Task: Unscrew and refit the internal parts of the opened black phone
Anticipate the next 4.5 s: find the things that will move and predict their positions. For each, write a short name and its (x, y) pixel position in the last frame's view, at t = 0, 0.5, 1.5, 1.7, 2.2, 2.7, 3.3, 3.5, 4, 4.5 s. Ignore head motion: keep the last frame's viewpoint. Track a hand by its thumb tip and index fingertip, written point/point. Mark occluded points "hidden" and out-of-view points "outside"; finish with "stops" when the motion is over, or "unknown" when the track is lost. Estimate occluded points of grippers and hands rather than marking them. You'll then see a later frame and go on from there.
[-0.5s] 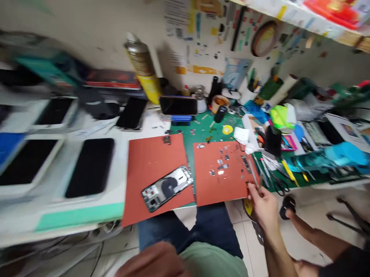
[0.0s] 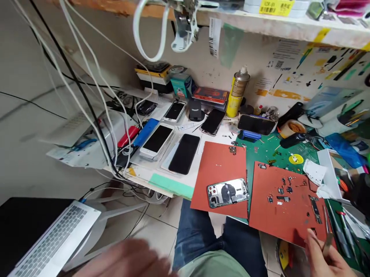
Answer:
opened black phone: (228, 193) (228, 193) (227, 193) (231, 201) (229, 207) (222, 195) stops
metal tweezers: (327, 245) (266, 223) (257, 200) (250, 215) (243, 191) (240, 174) (250, 165) (249, 165) (249, 168) (249, 168)
right hand: (304, 232)/(306, 237) (257, 223)/(256, 228) (249, 202)/(247, 212) (234, 208)/(231, 210) (235, 198)/(239, 208) (235, 178)/(240, 184) (251, 170)/(252, 174) (249, 167)/(249, 169) (223, 162)/(219, 164) (225, 163)/(220, 166)

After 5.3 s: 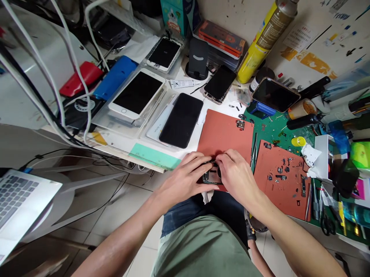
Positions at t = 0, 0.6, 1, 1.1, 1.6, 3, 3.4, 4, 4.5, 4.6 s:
opened black phone: (217, 175) (218, 174) (218, 174) (218, 174) (216, 174) hidden (222, 172) (226, 173) stops
metal tweezers: (254, 152) (254, 152) (254, 152) (254, 152) (254, 152) (254, 152) (254, 152) (256, 147) (272, 142) (274, 147)
right hand: (223, 162)/(215, 162) (225, 158)/(217, 161) (223, 159)/(217, 160) (221, 159)/(216, 160) (223, 161)/(217, 164) (291, 209)/(286, 222) (316, 201)/(305, 204) (257, 152)/(254, 155) (266, 148)/(265, 143) (262, 153)/(263, 148)

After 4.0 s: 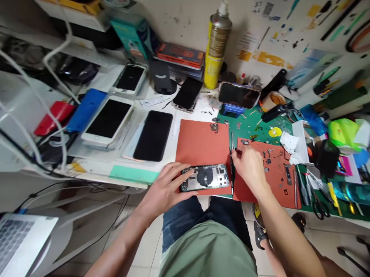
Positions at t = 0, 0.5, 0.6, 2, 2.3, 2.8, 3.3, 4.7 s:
metal tweezers: (233, 146) (241, 140) (238, 145) (206, 166) (205, 165) (204, 163) (208, 157) (227, 159)
right hand: (235, 151)/(234, 154) (237, 146)/(237, 141) (231, 153)/(232, 147) (203, 170)/(194, 169) (202, 169)/(194, 170) (200, 167)/(196, 171) (201, 162)/(197, 162) (218, 164)/(214, 163)

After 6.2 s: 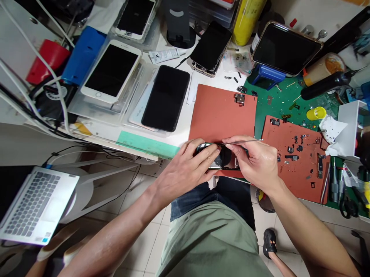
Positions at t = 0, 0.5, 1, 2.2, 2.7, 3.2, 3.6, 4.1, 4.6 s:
metal tweezers: (243, 142) (250, 142) hidden (259, 130) stops
silver screwdriver with red cap: (342, 183) (342, 183) (342, 183) (342, 183) (338, 180) (302, 175) (255, 169) (245, 165) (261, 173)
left hand: (215, 167)/(220, 149) (214, 168)/(220, 149) (214, 166)/(220, 149) (202, 168)/(225, 160) (211, 163)/(229, 147) (215, 168)/(221, 148) (216, 170)/(220, 148) (217, 169)/(221, 149) (218, 171)/(223, 146)

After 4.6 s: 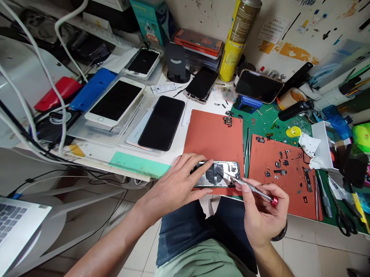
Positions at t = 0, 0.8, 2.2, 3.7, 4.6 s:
silver screwdriver with red cap: (252, 189) (246, 191) (244, 194) (235, 188) (232, 185)
left hand: (211, 189)/(215, 163) (210, 184)/(212, 179) (208, 181)/(211, 182) (209, 187)/(211, 172) (209, 190)/(213, 171)
right hand: (244, 188)/(262, 189) (240, 188)/(252, 185) (234, 196)/(251, 190) (225, 185)/(238, 188) (225, 182)/(236, 184)

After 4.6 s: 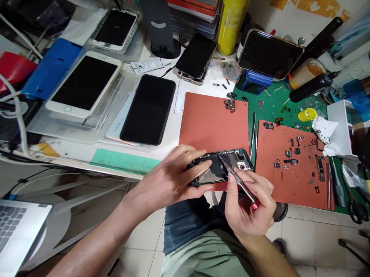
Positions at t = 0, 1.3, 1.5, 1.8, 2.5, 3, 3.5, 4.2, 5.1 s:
opened black phone: (221, 167) (221, 167) (220, 167) (220, 167) (220, 166) (220, 166) (220, 166) (217, 167) (211, 170)
silver screwdriver with red cap: (239, 182) (228, 176) (226, 174) (225, 175) (226, 178) (226, 175) (227, 175) (232, 135) (232, 173)
left hand: (211, 187)/(215, 167) (211, 187)/(212, 167) (212, 187)/(211, 167) (212, 186)/(211, 167) (212, 187)/(211, 166) (211, 185)/(211, 166) (212, 185)/(212, 167) (212, 188)/(213, 166) (200, 170)/(199, 169)
right hand: (229, 177)/(243, 182) (224, 185)/(225, 187) (224, 183)/(225, 186) (222, 182)/(224, 186) (226, 185)/(227, 179) (227, 182)/(225, 181) (224, 179)/(225, 180) (230, 132)/(236, 130) (237, 179)/(242, 173)

